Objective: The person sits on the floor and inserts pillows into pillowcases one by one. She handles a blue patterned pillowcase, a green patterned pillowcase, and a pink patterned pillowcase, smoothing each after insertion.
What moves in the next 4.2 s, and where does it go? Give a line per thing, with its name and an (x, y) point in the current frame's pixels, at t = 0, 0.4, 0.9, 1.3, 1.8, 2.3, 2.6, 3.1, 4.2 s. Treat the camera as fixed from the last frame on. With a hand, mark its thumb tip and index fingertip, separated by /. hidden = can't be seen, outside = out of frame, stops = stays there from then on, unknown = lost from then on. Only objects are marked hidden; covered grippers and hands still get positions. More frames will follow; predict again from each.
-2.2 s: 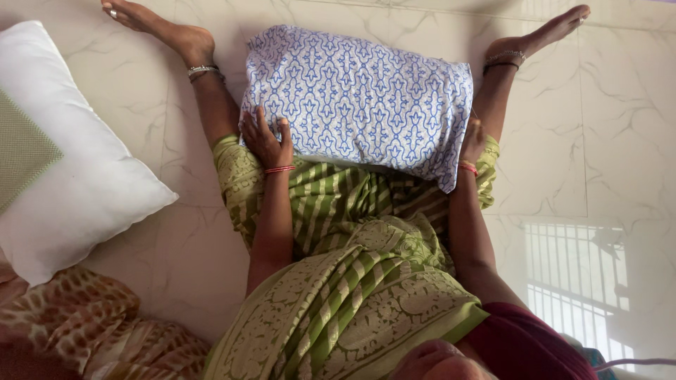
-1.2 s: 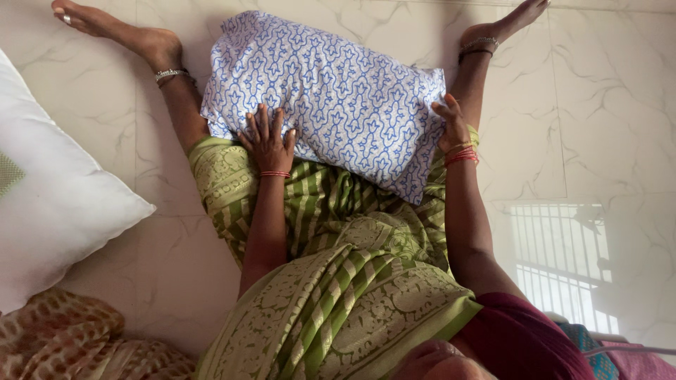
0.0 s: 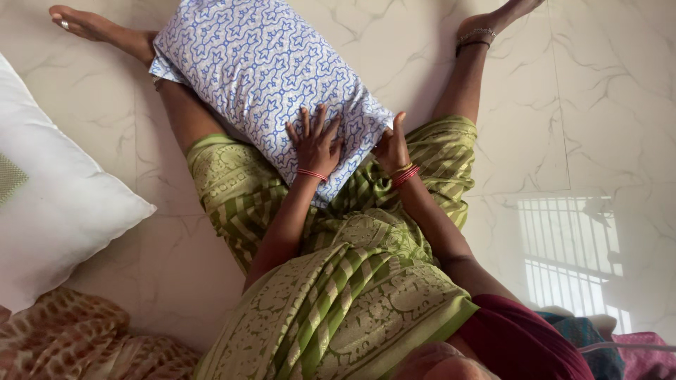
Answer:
left hand: (339, 141)/(338, 119) (331, 135)/(335, 119) (337, 139)/(337, 122) (335, 140)/(336, 118) (334, 142)/(341, 126) (332, 142)/(338, 116) (336, 138)/(336, 111) (342, 145)/(334, 115) (291, 141)/(297, 129)
right hand: (402, 114)/(367, 117) (388, 107)/(384, 100) (390, 120)/(387, 110) (336, 121)/(353, 123) (352, 117)/(362, 110) (354, 127)/(354, 129) (374, 125)/(369, 118) (383, 129)/(389, 122) (357, 147)/(347, 147)

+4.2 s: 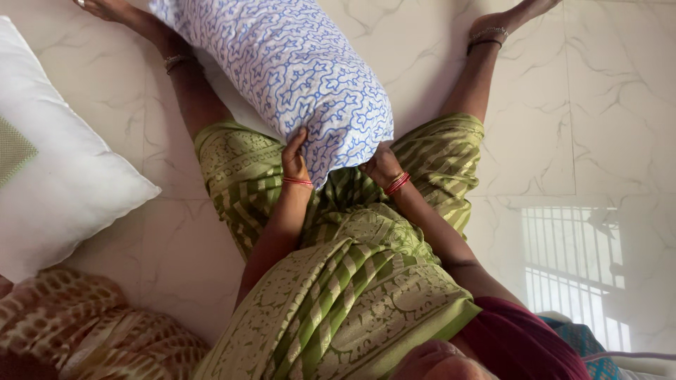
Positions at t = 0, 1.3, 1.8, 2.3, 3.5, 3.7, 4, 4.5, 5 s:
pillow in blue patterned pillowcase: (287, 65) (301, 78) (327, 72) (323, 78) (322, 72) (324, 72) (324, 73) (325, 80) (321, 84)
left hand: (303, 131)/(310, 120) (308, 147)/(291, 124) (297, 145)/(286, 136) (316, 154)/(315, 150) (327, 75)/(302, 44) (330, 73)/(307, 45) (329, 69)/(304, 37) (322, 43)/(287, 11) (313, 44)/(280, 27)
right hand: (370, 141)/(359, 141) (377, 105)/(376, 101) (421, 118)/(411, 107) (401, 74)/(413, 53) (357, 90)/(371, 60) (346, 77)/(353, 46) (343, 68)/(356, 32) (339, 42)/(363, 17) (347, 45)/(371, 20)

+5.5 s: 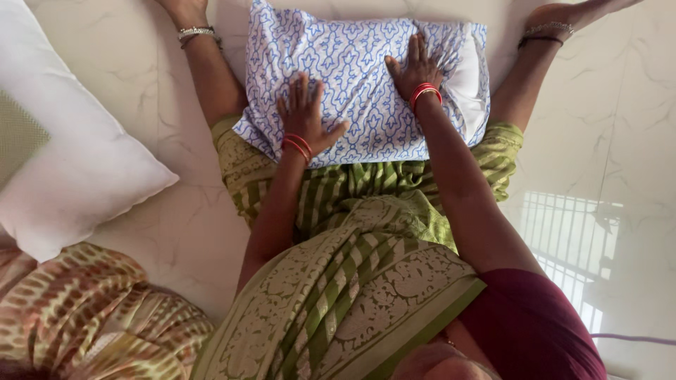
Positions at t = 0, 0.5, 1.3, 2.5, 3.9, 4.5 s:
pillow in blue patterned pillowcase: (361, 89) (366, 91) (366, 89) (366, 84) (366, 81) (372, 73)
left hand: (344, 127)/(316, 84) (353, 110)/(322, 74) (346, 99)/(321, 71) (348, 97)/(321, 70) (347, 95)/(320, 68) (344, 86)/(326, 55)
right hand: (387, 57)/(417, 32) (375, 92)/(397, 65) (441, 90)/(478, 73) (394, 90)/(421, 63) (385, 93)/(415, 62) (385, 86)/(417, 62)

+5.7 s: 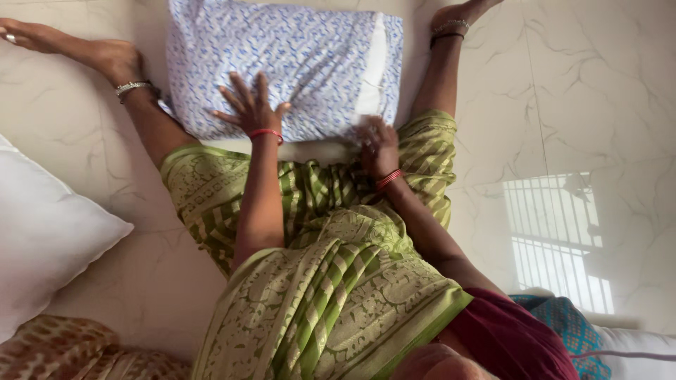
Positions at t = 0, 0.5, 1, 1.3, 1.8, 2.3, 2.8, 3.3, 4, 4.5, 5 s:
pillow in blue patterned pillowcase: (285, 70) (269, 67) (270, 68) (274, 77) (281, 97) (294, 87) (576, 99) (544, 204) stops
plain white pillow: (37, 234) (37, 234) (37, 234) (37, 234) (37, 234) (37, 234) (37, 234) (37, 234) (37, 234) outside (51, 209)
green checked pillowcase: outside outside outside outside outside outside outside outside outside outside (7, 220)
left hand: (289, 108)/(261, 75) (347, 134)/(350, 115) (344, 134)/(342, 131) (323, 145)/(321, 145) (335, 173)/(311, 184) (323, 161)/(309, 169) (319, 164)/(318, 156) (310, 163)/(308, 161) (152, 214)/(115, 216) (135, 227)/(121, 233) (193, 147)/(201, 148)
right hand: (361, 144)/(360, 124) (349, 139)/(349, 135) (355, 148)/(350, 142) (378, 118)/(367, 124) (369, 122)/(369, 122) (371, 125)/(378, 112) (533, 121)/(560, 107) (437, 153)/(452, 116) (344, 155)/(341, 151) stops

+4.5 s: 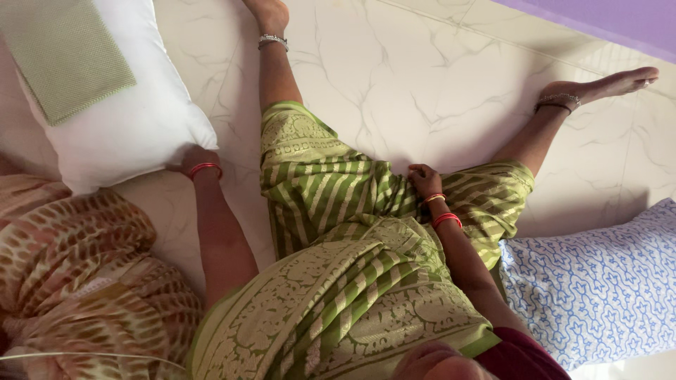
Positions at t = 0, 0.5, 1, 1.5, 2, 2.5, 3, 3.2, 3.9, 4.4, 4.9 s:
plain white pillow: (106, 74) (189, 98) (256, 96) (380, 80) (399, 74) (396, 74) (398, 96) (398, 95) (422, 101) (417, 96) (417, 96)
green checked pillowcase: (69, 55) (146, 93) (224, 71) (375, 51) (397, 49) (394, 50) (387, 82) (387, 81) (417, 102) stops
left hand: (207, 150)/(193, 151) (293, 103)/(297, 108) (376, 115)/(378, 124) (444, 173)/(443, 179) (388, 132)/(391, 134) (352, 136)/(347, 123) (400, 197)/(400, 194) (388, 170)/(391, 171) (377, 155)/(372, 120) (363, 148)/(365, 131) (351, 155)/(364, 134)
right hand: (409, 170)/(408, 164) (408, 172)/(407, 167) (410, 173)/(407, 168) (403, 178)/(409, 169) (378, 194)/(385, 204) (413, 165)/(410, 172) (413, 163)/(432, 141) (407, 174)/(430, 143) (479, 163)/(479, 148) (468, 161)/(480, 139) (464, 160)/(479, 138)

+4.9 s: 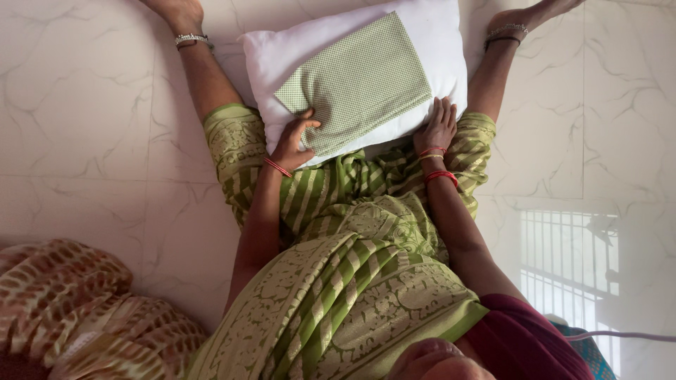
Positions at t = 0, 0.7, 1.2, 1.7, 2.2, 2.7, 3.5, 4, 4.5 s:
green checked pillowcase: (355, 84) (356, 87) (355, 82) (336, 69) (335, 70) (346, 79) (393, 145) (428, 193) (368, 242)
left hand: (310, 149)/(317, 125) (314, 150)/(314, 138) (303, 116)/(298, 114) (264, 62)/(230, 49) (288, 114)/(277, 100) (288, 113)/(282, 103) (368, 150)/(365, 140) (301, 153)/(316, 154) (188, 207)/(195, 168)
right hand: (429, 124)/(438, 98) (425, 128)/(437, 98) (419, 127)/(437, 98) (416, 128)/(433, 97) (333, 130)/(347, 114) (445, 99)/(442, 98) (506, 196)/(504, 187) (604, 181)/(622, 180) (517, 219)/(509, 210)

